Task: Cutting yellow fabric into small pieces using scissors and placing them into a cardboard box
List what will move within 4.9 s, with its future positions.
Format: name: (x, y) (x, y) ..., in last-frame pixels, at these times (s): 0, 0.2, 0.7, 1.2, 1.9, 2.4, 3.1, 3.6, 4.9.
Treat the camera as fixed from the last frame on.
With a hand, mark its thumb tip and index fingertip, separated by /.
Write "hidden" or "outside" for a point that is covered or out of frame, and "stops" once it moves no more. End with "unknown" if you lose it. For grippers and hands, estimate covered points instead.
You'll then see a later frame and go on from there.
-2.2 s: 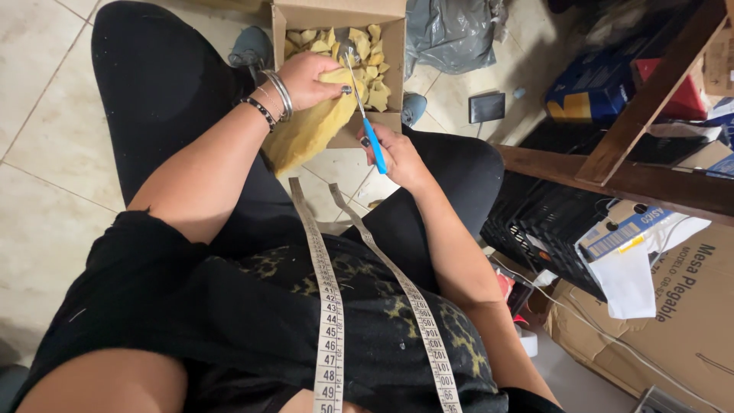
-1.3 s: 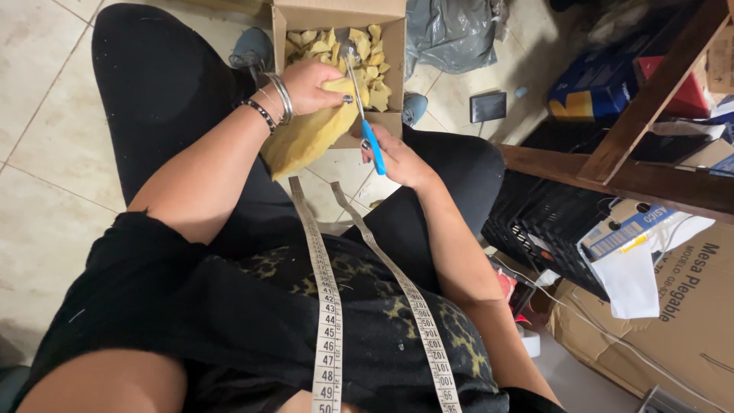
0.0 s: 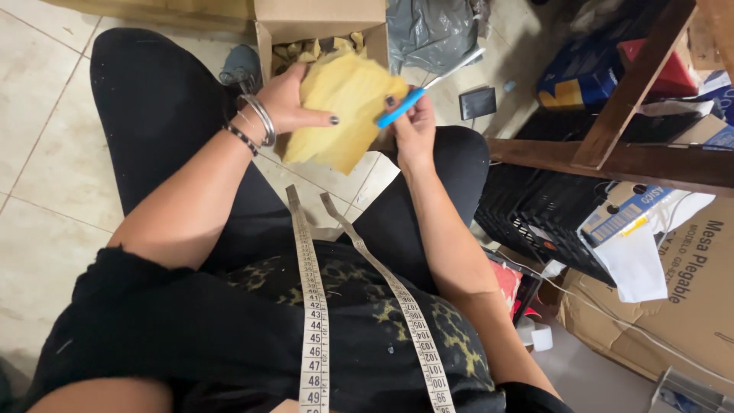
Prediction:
yellow foam fabric piece: (342, 109) (323, 91) (295, 100) (286, 93) (299, 97) (299, 96) (313, 123) (308, 128) (304, 131)
blue-handled scissors: (422, 89) (407, 81) (363, 111) (352, 113) (360, 115) (354, 115) (354, 118) stops
left hand: (336, 119)/(318, 76) (310, 80)/(293, 64) (299, 81)/(268, 74) (282, 65)/(263, 39) (296, 75)/(285, 64) (317, 88)/(277, 6) (332, 116)/(319, 56) (331, 113)/(316, 97) (323, 120)/(311, 96)
right hand: (390, 101)/(400, 95) (385, 105)/(389, 85) (360, 142)/(364, 117) (357, 137)/(349, 133) (355, 144)/(363, 121) (355, 140)/(355, 124) (353, 145)/(354, 135) (349, 148)/(347, 143) (347, 144)/(343, 139)

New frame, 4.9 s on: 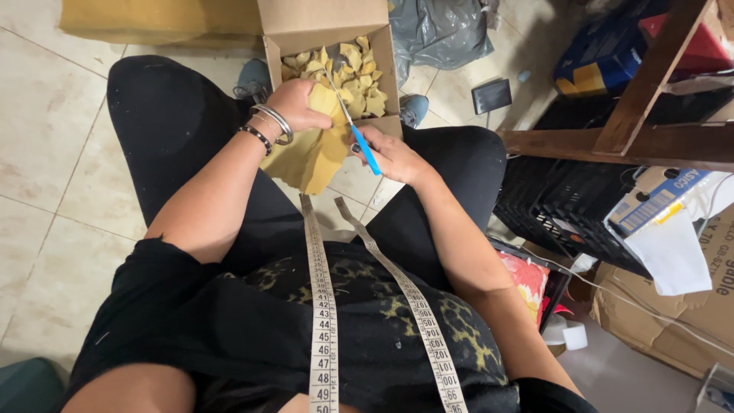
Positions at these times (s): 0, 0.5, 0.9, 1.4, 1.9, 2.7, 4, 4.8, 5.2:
yellow foam fabric piece: (312, 140) (313, 121) (343, 97) (348, 68) (380, 62) (338, 105) (351, 109) (338, 95) (347, 104)
blue-handled scissors: (352, 125) (371, 118) (403, 97) (416, 86) (444, 85) (419, 100) (417, 101) (372, 119) (363, 116)
left hand: (329, 128)/(317, 106) (329, 104)/(308, 69) (333, 60)/(309, 37) (337, 113)/(321, 88) (329, 97)/(323, 51) (321, 104)/(321, 98) (342, 101)/(315, 82) (336, 90)/(315, 44) (343, 96)/(326, 61)
right hand: (351, 150)/(349, 145) (364, 134)/(362, 130) (383, 110)/(392, 87) (395, 95)/(401, 76) (416, 97)/(424, 83) (391, 121)/(412, 93) (386, 121)/(400, 100) (372, 147)/(378, 123) (363, 142)/(373, 118)

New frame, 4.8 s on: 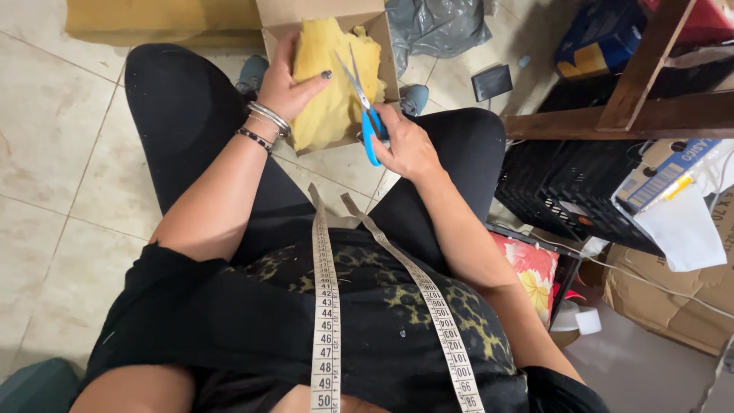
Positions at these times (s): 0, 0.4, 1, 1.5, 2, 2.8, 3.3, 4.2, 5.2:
yellow foam fabric piece: (330, 85) (340, 94) (324, 131) (325, 119) (318, 106) (325, 119) (311, 101) (300, 97) (315, 103)
blue-handled scissors: (366, 107) (358, 105) (351, 111) (349, 107) (361, 99) (353, 117) stops
left hand: (328, 80)/(304, 34) (336, 85)/(317, 51) (329, 107)/(321, 104) (328, 102)/(320, 89) (317, 83)/(306, 62) (331, 105)/(332, 93) (315, 99)/(310, 71) (314, 107)/(321, 85) (313, 92)/(301, 75)
right hand: (368, 136)/(373, 111) (359, 131)/(368, 107) (348, 127)/(356, 116) (349, 128)/(350, 125) (362, 123)/(361, 116) (352, 141)/(355, 130) (359, 142)/(364, 124) (355, 138)/(360, 132) (363, 140)/(367, 117)

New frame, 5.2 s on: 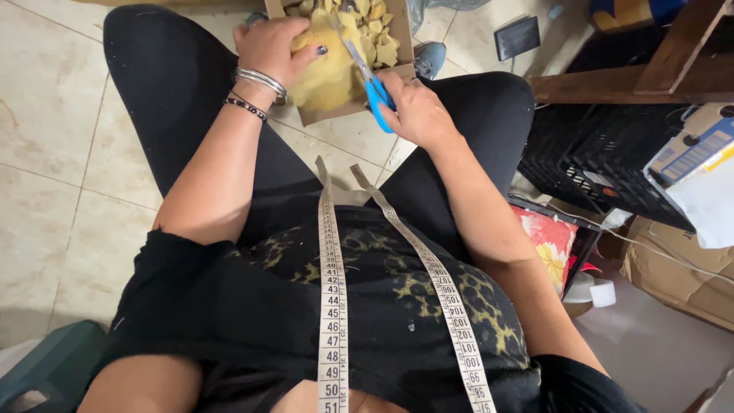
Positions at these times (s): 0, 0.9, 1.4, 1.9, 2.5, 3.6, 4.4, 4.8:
yellow foam fabric piece: (323, 63) (320, 91) (316, 72) (329, 82) (328, 84) (322, 79) (320, 92) (327, 97)
blue-handled scissors: (369, 78) (363, 86) (380, 68) (372, 92) (365, 88) stops
left hand: (321, 50)/(307, 31) (336, 73)/(324, 63) (311, 53)/(309, 39) (314, 54)/(326, 47) (312, 52)/(329, 46) (312, 48)/(318, 36) (318, 50)/(292, 59) (324, 55)/(313, 71)
right hand: (376, 105)/(381, 79) (374, 113)/(376, 89) (380, 97)/(381, 81) (377, 122)/(376, 99) (368, 113)/(373, 108) (373, 107)/(379, 104) (378, 117)/(385, 94) (368, 114)/(380, 92)

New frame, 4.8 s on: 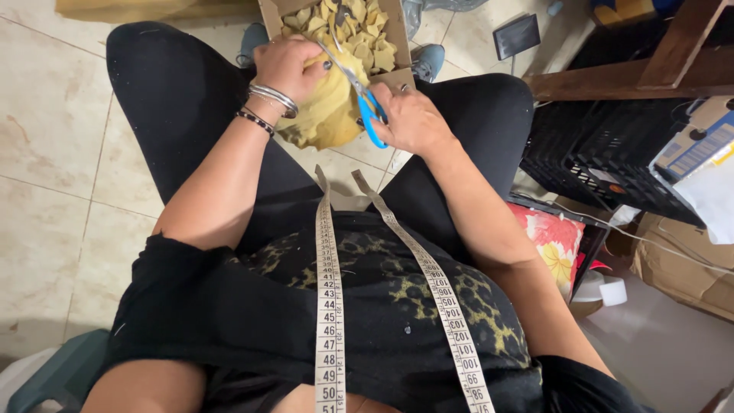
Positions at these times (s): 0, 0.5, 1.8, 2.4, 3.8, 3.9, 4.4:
yellow foam fabric piece: (323, 101) (320, 99) (323, 87) (327, 101) (318, 75) (323, 73) (328, 91)
blue-handled scissors: (360, 92) (360, 91) (365, 90) (362, 98) (377, 76) (378, 87) (361, 96)
left hand: (319, 60)/(309, 76) (300, 57)/(289, 67) (328, 56)/(318, 45) (334, 84)/(320, 88) (305, 60)/(314, 42) (308, 56)/(310, 39) (331, 70)/(305, 73)
right hand: (363, 116)/(375, 95) (363, 114)/(375, 113) (367, 114)/(376, 101) (367, 126)/(373, 105) (376, 105)/(376, 91) (377, 115)/(381, 94) (363, 122)/(370, 107)

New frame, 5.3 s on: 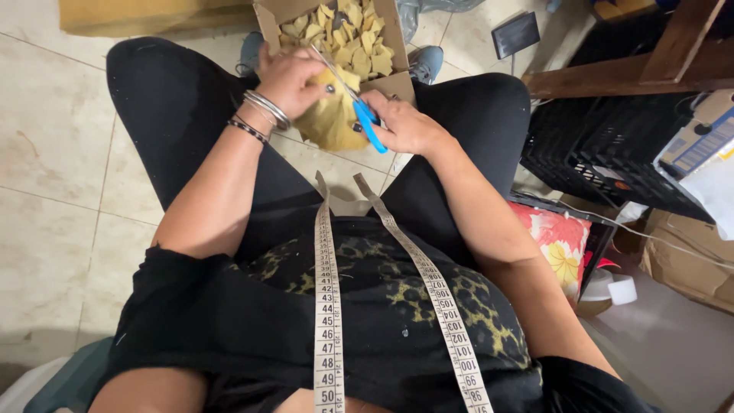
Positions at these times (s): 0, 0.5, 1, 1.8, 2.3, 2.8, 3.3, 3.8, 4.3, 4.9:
yellow foam fabric piece: (329, 110) (325, 104) (323, 72) (357, 62) (371, 50) (349, 64) (335, 72) (317, 108) (323, 110) (324, 124)
blue-handled scissors: (356, 100) (350, 96) (396, 60) (447, 35) (447, 56) (401, 90) (405, 86) (375, 112) (374, 111) (367, 110)
left hand: (332, 88)/(311, 92) (321, 79)/(309, 84) (303, 54)/(293, 30) (314, 37)/(306, 10) (344, 68)/outside (341, 72)/(314, 24) (328, 62)/(316, 33) (333, 88)/(342, 54) (342, 91)/(311, 83) (346, 92)/(330, 89)
right hand: (357, 125)/(362, 111) (352, 119)/(361, 115) (382, 81)/(386, 63) (417, 47)/(426, 47) (425, 51)/(409, 60) (402, 77)/(394, 92) (402, 117)/(410, 79) (385, 146)/(388, 107) (379, 147)/(385, 107) (373, 140)/(376, 109)

